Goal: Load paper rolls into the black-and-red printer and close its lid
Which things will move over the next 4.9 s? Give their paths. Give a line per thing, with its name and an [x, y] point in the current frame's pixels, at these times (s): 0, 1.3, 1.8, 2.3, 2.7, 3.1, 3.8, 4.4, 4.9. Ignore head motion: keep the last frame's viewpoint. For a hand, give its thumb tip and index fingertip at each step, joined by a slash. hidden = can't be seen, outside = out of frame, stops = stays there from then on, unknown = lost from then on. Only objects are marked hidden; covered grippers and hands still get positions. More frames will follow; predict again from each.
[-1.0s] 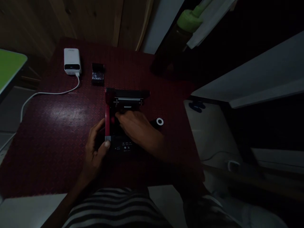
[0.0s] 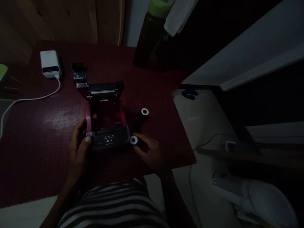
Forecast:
black paper roll with white ends: [143, 114] [106, 116] hidden hidden hidden hidden hidden [103, 118] [102, 117]
left hand: [89, 134]/[88, 117] [90, 135]/[87, 118] [89, 135]/[87, 118] [74, 93]/[83, 88] [92, 122]/[84, 109] [92, 124]/[88, 111] [92, 132]/[88, 116] stops
right hand: [133, 145]/[129, 135] [109, 118]/[102, 121] unknown

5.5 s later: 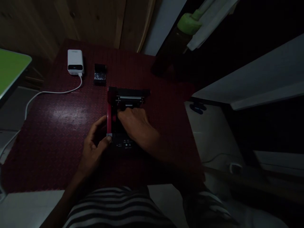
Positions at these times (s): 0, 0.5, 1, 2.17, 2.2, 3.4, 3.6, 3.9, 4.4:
black paper roll with white ends: [148, 149] [148, 149] [148, 149] [173, 157] [171, 152] [122, 125] [122, 125] hidden hidden
black paper roll with white ends: [144, 119] [166, 118] [158, 121] stops
left hand: [111, 134]/[106, 116] [112, 133]/[107, 117] [111, 133]/[107, 117] [112, 134]/[107, 117] [112, 134]/[107, 117] [112, 134]/[107, 117] [106, 118]/[104, 106] [110, 87]/[117, 86] [112, 95]/[115, 99]
right hand: [122, 115]/[118, 120] [165, 122]/[162, 115] [152, 124]/[151, 118] [164, 154]/[157, 144] [167, 150]/[158, 141] [124, 132]/[119, 137] [125, 135]/[122, 140] [126, 133]/[123, 138] [133, 138]/[125, 143]

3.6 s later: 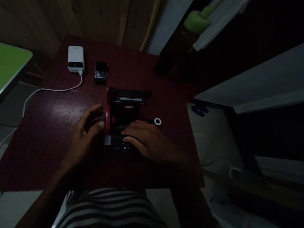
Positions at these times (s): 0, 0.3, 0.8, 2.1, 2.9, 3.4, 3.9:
black paper roll with white ends: [121, 127] hidden hidden hidden [126, 121] [123, 121] hidden
left hand: [104, 118]/[103, 106] [109, 87]/[116, 86] [111, 95]/[115, 100] [109, 133]/[104, 117] [109, 133]/[106, 117] [111, 137]/[106, 117] [112, 138]/[106, 118]
right hand: [123, 137]/[120, 142] [124, 135]/[121, 141] [131, 141]/[123, 146] [142, 148]/[145, 136] [148, 144]/[147, 137] [127, 120]/[121, 118] [123, 118]/[119, 124]

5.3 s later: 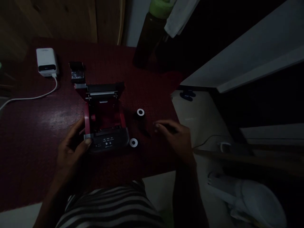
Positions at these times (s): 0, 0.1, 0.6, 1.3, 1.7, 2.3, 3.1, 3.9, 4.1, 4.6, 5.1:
black paper roll with white ends: [139, 114] [139, 114] [152, 109] [106, 118] hidden hidden hidden [107, 119] [107, 119] [116, 116] [128, 113]
left hand: [91, 136]/[84, 118] [92, 135]/[85, 117] [92, 135]/[87, 117] [92, 136]/[88, 116] [80, 114]/[78, 98] [93, 122]/[84, 106] [90, 134]/[86, 118] stops
right hand: [156, 126]/[153, 124] [150, 120]/[148, 113] [146, 117]/[144, 106] [108, 120]/[101, 120] [112, 130]/[98, 129] [114, 136]/[106, 138] [126, 137]/[118, 123] [130, 139]/[129, 127] [131, 132]/[125, 125] [105, 118]/[101, 121] [128, 118]/[128, 108]

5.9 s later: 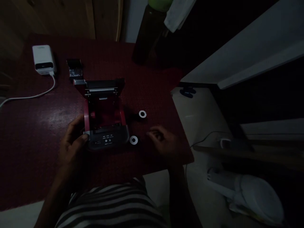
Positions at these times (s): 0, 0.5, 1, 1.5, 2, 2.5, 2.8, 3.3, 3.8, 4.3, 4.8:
black paper roll with white ends: [133, 140] [147, 133] [103, 117] [103, 116] hidden hidden hidden hidden hidden [106, 116] [102, 114]
left hand: [89, 132]/[85, 116] [88, 133]/[85, 116] [88, 133]/[85, 116] [89, 132]/[86, 116] [80, 90]/[83, 86] [90, 119]/[83, 103] [93, 123]/[87, 107] [88, 129]/[85, 115] [89, 132]/[86, 118] stops
right hand: [146, 132]/[145, 128] [142, 137]/[136, 128] [109, 117]/[104, 121] [110, 117]/[100, 121] [103, 127]/[103, 132] [114, 136]/[109, 141] [115, 136]/[110, 138] [121, 139]/[122, 127] [121, 145]/[129, 127] [126, 137]/[126, 122] [104, 112]/[99, 112]

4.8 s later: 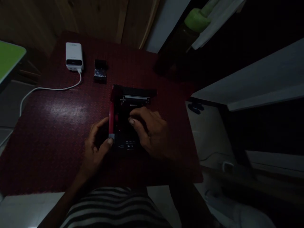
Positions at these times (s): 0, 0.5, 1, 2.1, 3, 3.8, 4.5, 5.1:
black paper roll with white ends: [127, 119] [149, 133] [173, 148] [152, 149] stops
black paper roll with white ends: [160, 126] [160, 126] [160, 126] [161, 126] [126, 120] hidden hidden hidden
left hand: [112, 136]/[109, 119] [112, 136]/[109, 119] [110, 136]/[107, 119] [111, 135]/[108, 118] [112, 136]/[109, 119] [110, 90]/[115, 88] [117, 125]/[111, 111] [112, 134]/[109, 119]
right hand: [132, 118]/[126, 117] [125, 119]/[123, 122] [167, 151]/[167, 145] [156, 127]/[160, 123] [129, 122]/[122, 124] [138, 136]/[126, 137] [138, 145]/[129, 140] [150, 146]/[151, 133]

